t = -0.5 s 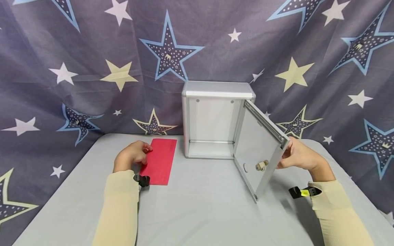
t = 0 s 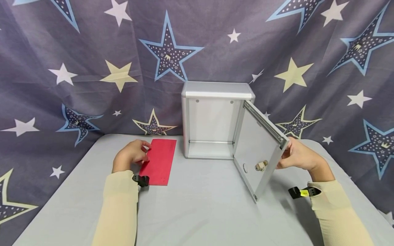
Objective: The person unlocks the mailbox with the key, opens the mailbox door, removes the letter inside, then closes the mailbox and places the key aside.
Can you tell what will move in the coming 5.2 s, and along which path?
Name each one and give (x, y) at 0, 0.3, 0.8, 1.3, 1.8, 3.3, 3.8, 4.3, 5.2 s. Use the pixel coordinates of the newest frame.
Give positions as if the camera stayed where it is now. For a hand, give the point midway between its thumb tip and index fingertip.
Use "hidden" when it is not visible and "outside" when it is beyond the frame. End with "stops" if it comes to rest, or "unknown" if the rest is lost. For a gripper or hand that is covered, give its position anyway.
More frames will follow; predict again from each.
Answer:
silver-framed mailbox door: (258, 149) (258, 149) (258, 149) (258, 149) (255, 150) (237, 149) (231, 146) (228, 144) (222, 141)
small black-headed key: hidden hidden hidden hidden hidden (237, 167) (227, 164) (222, 162) (210, 155)
left hand: (145, 152) (146, 143) (150, 130) (158, 126) (167, 126) (177, 127) stops
right hand: (267, 161) (267, 161) (266, 160) (267, 162) (266, 166) (237, 169) (227, 167) (221, 164) (208, 159)

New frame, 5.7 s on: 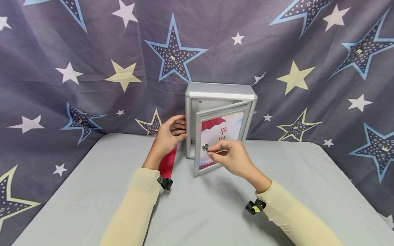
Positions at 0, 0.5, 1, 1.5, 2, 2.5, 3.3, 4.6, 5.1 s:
silver-framed mailbox door: (221, 138) (219, 136) (218, 134) (218, 132) stops
small black-headed key: (207, 149) (203, 145) (201, 141) (200, 138) (199, 136) (199, 135) (198, 135) hidden hidden
right hand: (203, 154) (199, 149) (196, 145) (195, 141) stops

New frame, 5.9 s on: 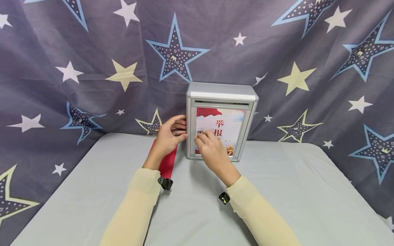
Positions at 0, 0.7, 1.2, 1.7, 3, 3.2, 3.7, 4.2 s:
small black-headed key: hidden hidden hidden hidden (210, 148) (212, 150) (210, 163) hidden
right hand: (194, 138) (193, 139) (192, 140) (192, 141) (207, 147) (208, 150) (208, 160) unknown

